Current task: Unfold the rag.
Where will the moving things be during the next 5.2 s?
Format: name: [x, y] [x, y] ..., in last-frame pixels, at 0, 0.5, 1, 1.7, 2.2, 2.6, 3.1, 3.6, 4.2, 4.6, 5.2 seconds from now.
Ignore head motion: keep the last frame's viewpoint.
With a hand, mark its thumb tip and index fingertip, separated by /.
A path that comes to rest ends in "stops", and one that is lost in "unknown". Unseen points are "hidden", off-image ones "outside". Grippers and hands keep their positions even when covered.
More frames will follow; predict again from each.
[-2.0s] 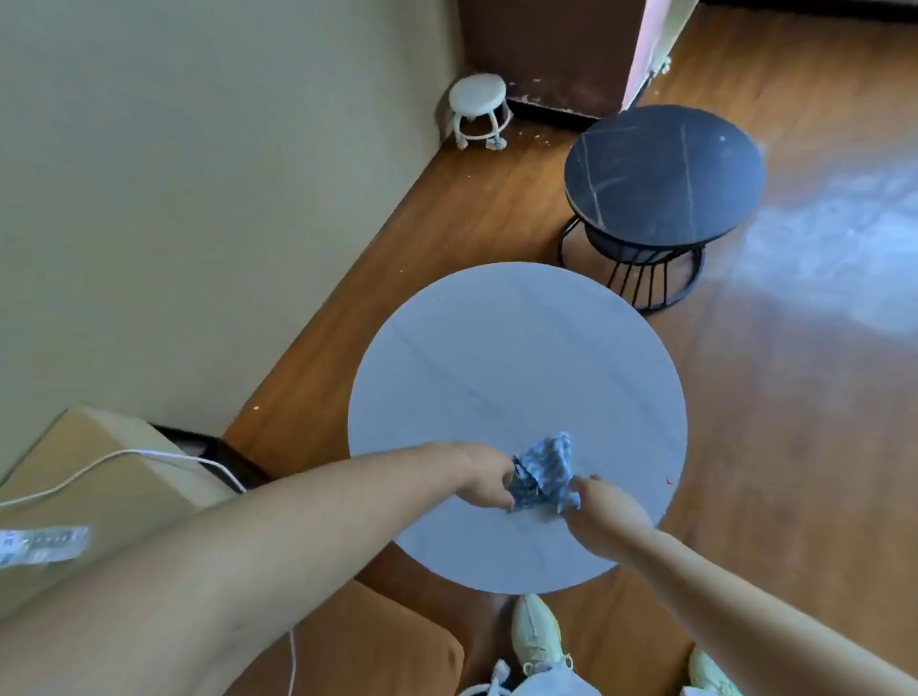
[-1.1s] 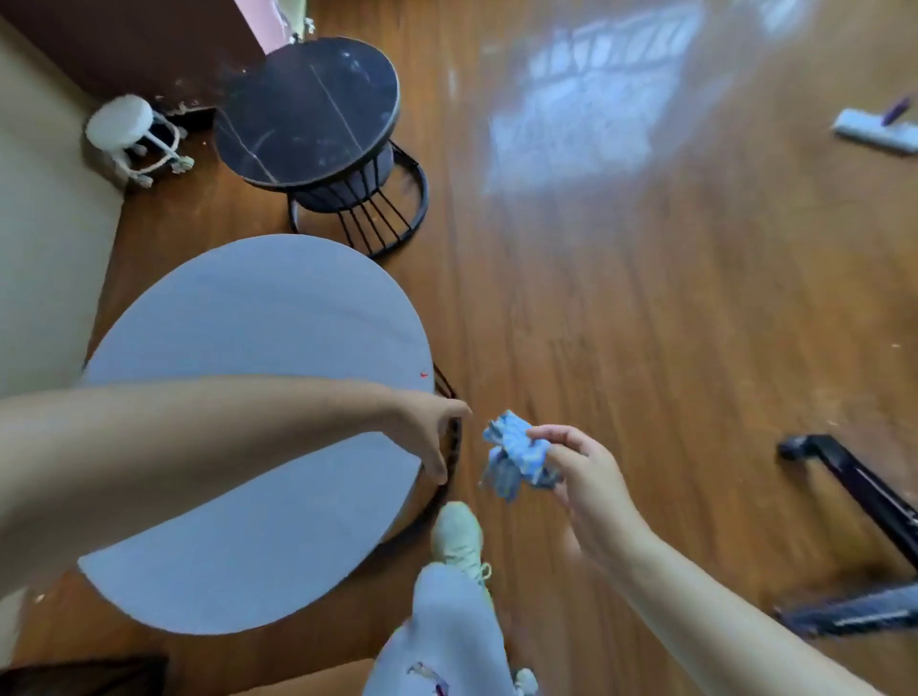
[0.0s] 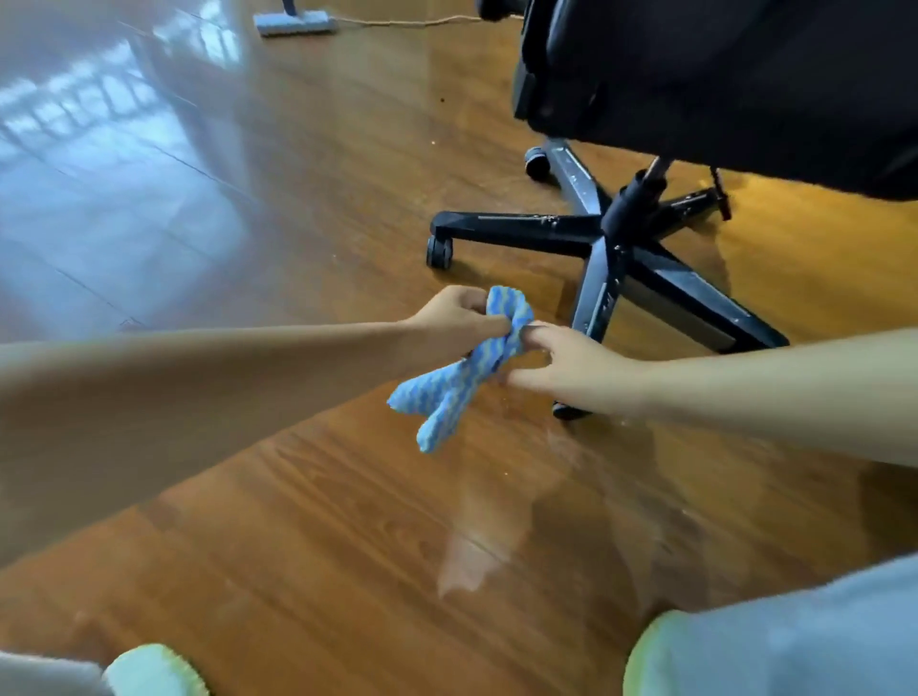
blue and white zigzag rag: [466, 369] [627, 396] [635, 379] [590, 377] [649, 436] [624, 397] [599, 413] [609, 405] [624, 420] stops
left hand: [499, 330]/[500, 333] [692, 386]/[650, 375] [641, 349]/[633, 349] [626, 310]/[584, 318] [669, 347]/[655, 388] [581, 350]/[585, 348] [600, 365]/[595, 367] [623, 353]/[622, 355] [617, 353]/[619, 357] [623, 355]/[628, 353] [633, 360]/[629, 356]
right hand: [493, 374]/[491, 357] [671, 356]/[683, 365] [640, 329]/[646, 329] [628, 356]/[637, 363] [658, 382]/[629, 382] [643, 407]/[634, 408] [654, 377]/[661, 385] [650, 351]/[638, 345] [637, 354]/[651, 357] [646, 344]/[661, 352] [642, 348]/[654, 355]

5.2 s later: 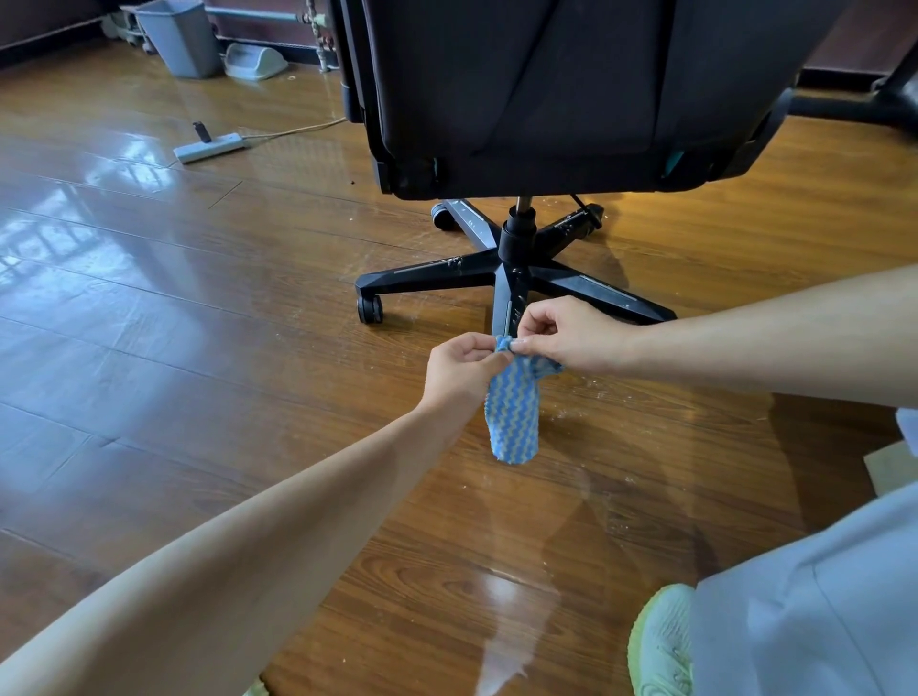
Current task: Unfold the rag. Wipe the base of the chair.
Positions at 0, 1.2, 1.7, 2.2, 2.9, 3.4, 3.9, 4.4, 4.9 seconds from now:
blue and white zigzag rag: [514, 402] [496, 361] [476, 318] [460, 388] [513, 399] [487, 393] [494, 366] [585, 339] [561, 333]
left hand: [510, 354]/[508, 352] [448, 292]/[458, 312] [403, 267]/[413, 292] [422, 333]/[438, 351] [499, 377]/[495, 359] [461, 372]/[453, 385] [484, 328]/[485, 339] [525, 361]/[496, 357] [481, 337]/[477, 377]
right hand: [511, 343]/[523, 346] [533, 308]/[532, 315] [484, 224]/[475, 257] [473, 359]/[465, 354] [521, 362]/[531, 360] [495, 368]/[500, 361] [494, 362]/[503, 356] [588, 330]/[598, 326] [568, 325]/[572, 321]

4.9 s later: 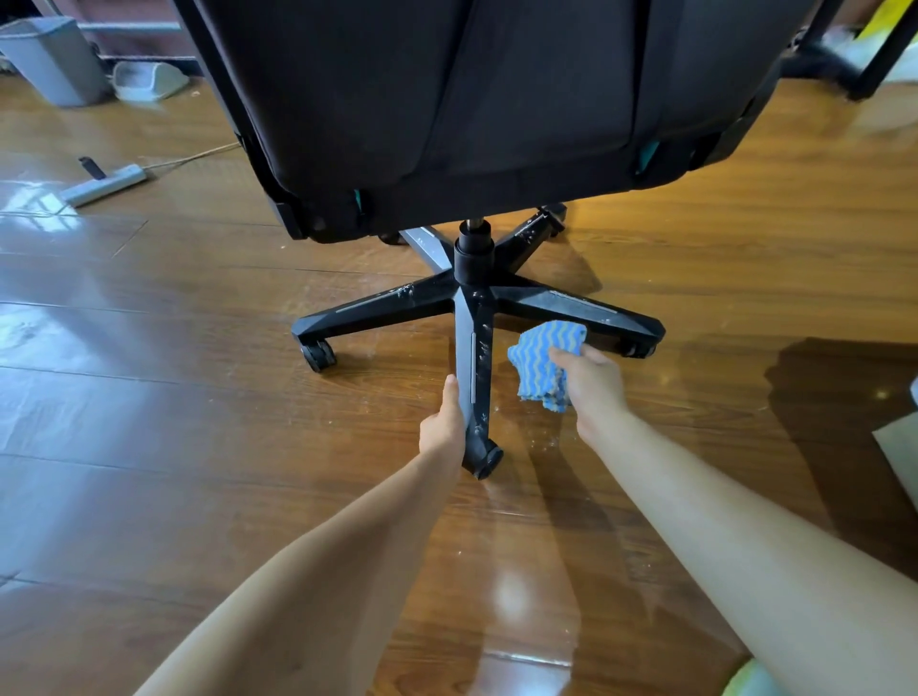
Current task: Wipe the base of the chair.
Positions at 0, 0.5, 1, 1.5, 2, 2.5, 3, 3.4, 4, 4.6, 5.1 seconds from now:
blue and white zigzag rag: [542, 362] [511, 358] [532, 341] [511, 342] [463, 319] [454, 321] [464, 321] [457, 335] [442, 342] [443, 347] [438, 375]
black wheeled office chair: [479, 161] [481, 197] [482, 199] [479, 205] stops
left hand: [450, 377]/[452, 419] [414, 439]/[428, 464] [413, 461]/[429, 478] [433, 434]/[446, 441] [430, 432]/[449, 443] [433, 428]/[446, 439] [432, 427]/[446, 440] [431, 430]/[447, 439] [401, 430]/[435, 462] [395, 437]/[434, 467] [394, 456]/[414, 472]
right hand: [549, 351]/[553, 347] [520, 331]/[527, 355] [549, 334]/[544, 350] [534, 332]/[526, 338] [464, 344]/[458, 319] [473, 344]/[462, 333] [480, 347]/[465, 327] [469, 361]/[458, 344] [463, 367]/[453, 362] [463, 374]/[455, 367] [452, 400]/[442, 384]

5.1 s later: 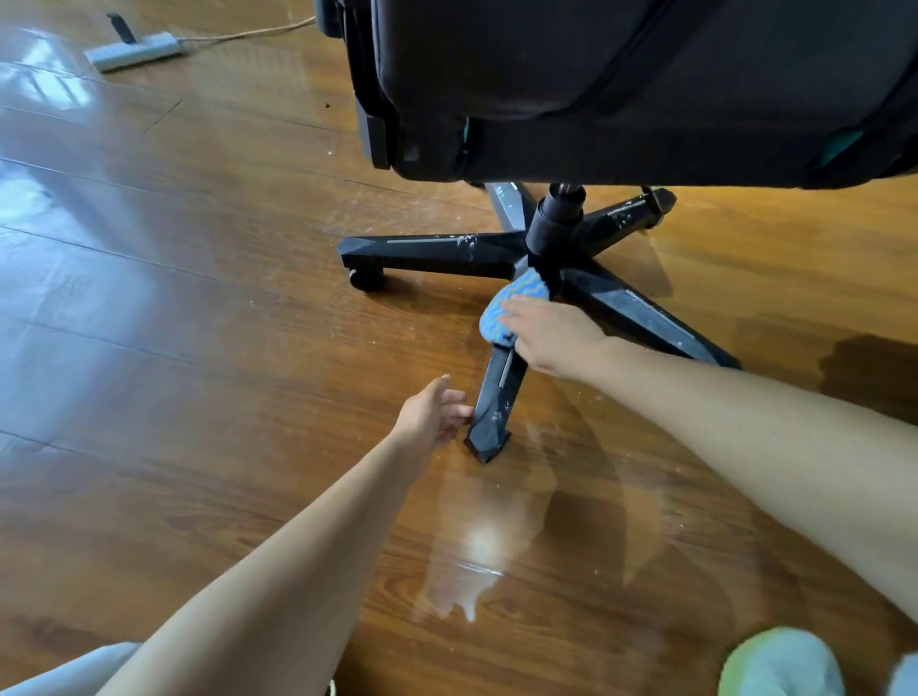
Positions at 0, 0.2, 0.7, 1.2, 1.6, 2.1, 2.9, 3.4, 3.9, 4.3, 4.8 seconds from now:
blue and white zigzag rag: [506, 307] [496, 338] [492, 351] [485, 349] [490, 326] [496, 314] [505, 298] [500, 299] [494, 322] [495, 345] [496, 368]
left hand: [450, 382]/[467, 401] [437, 377]/[448, 387] [422, 390]/[432, 398] [416, 389]/[425, 397] [429, 387]/[438, 391] [421, 379]/[432, 390] [440, 376]/[449, 386] [449, 374]/[460, 378] [453, 386]/[462, 388] [450, 402]/[457, 402] [439, 398]/[453, 397]
right hand: [519, 335]/[507, 317] [506, 374]/[496, 360] [502, 383]/[492, 377] [489, 388]/[483, 395] [514, 346]/[496, 353] [515, 332]/[502, 338] [511, 335]/[498, 335] [508, 328]/[495, 335] [517, 338]/[493, 350] [516, 378]/[483, 349] [512, 415]/[483, 377]

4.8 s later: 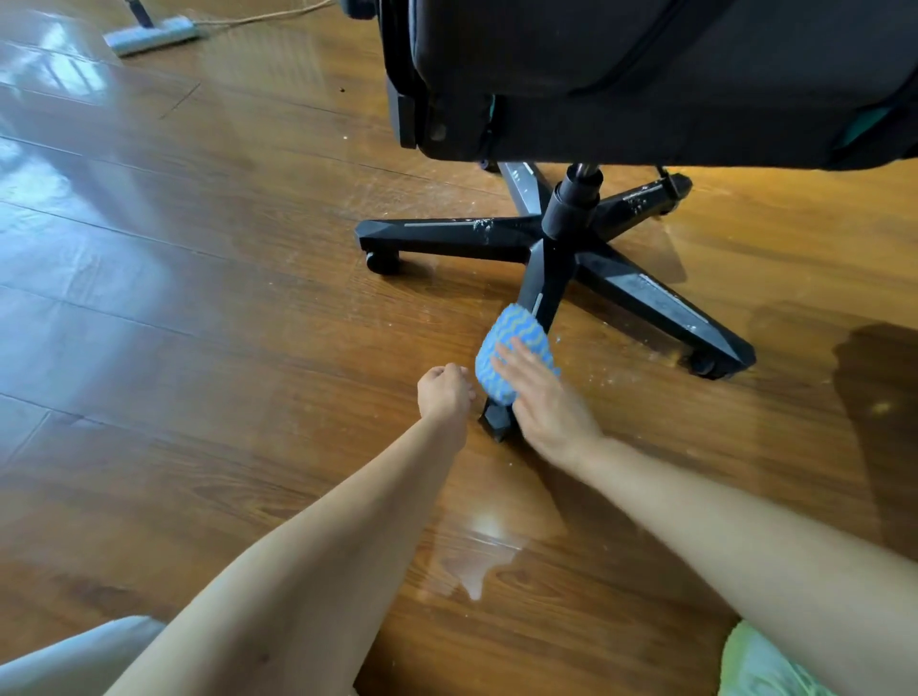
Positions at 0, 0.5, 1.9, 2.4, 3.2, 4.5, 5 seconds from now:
blue and white zigzag rag: [512, 349] [517, 333] [500, 390] [492, 397] [490, 338] [538, 254] [549, 259]
left hand: [455, 378]/[469, 377] [448, 380]/[467, 378] [444, 395]/[461, 369] [443, 384]/[457, 360] [455, 368]/[470, 353] [512, 343]/[508, 325] [530, 330]/[507, 314]
right hand: [527, 394]/[499, 357] [538, 369]/[504, 334] [498, 442]/[474, 416] [509, 435]/[495, 428] [504, 366]/[494, 368] [541, 283]/[532, 254] [552, 289]/[548, 254]

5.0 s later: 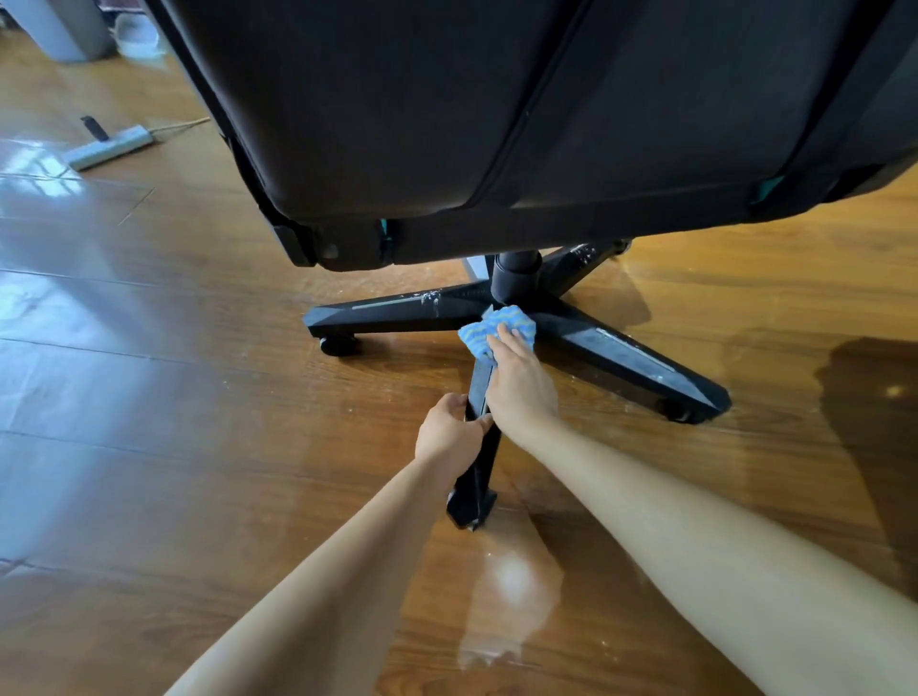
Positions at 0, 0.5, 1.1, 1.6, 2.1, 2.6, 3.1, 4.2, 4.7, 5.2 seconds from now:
blue and white zigzag rag: [496, 332] [495, 334] [486, 362] [503, 380] [524, 343] [509, 420] [490, 471] [561, 411] [529, 412] [566, 363]
black wheeled office chair: [526, 184] [529, 180] [530, 180] [529, 183] [529, 189] [527, 192] [529, 188] [531, 170] [502, 195] [494, 186]
left hand: [487, 408]/[464, 391] [484, 418]/[461, 394] [482, 423]/[475, 397] [479, 425]/[472, 397] [481, 421]/[464, 392] [481, 423]/[480, 402] [478, 421]/[482, 410] [495, 442]/[474, 407] [422, 455]/[407, 413] [369, 404]/[375, 364]
right hand: [504, 362]/[495, 325] [504, 371]/[495, 326] [509, 404]/[484, 360] [509, 422]/[504, 382] [535, 366]/[531, 346] [514, 455]/[498, 445] [491, 519]/[471, 502] [594, 395]/[591, 394] [561, 394]/[562, 389] [598, 350]/[593, 348]

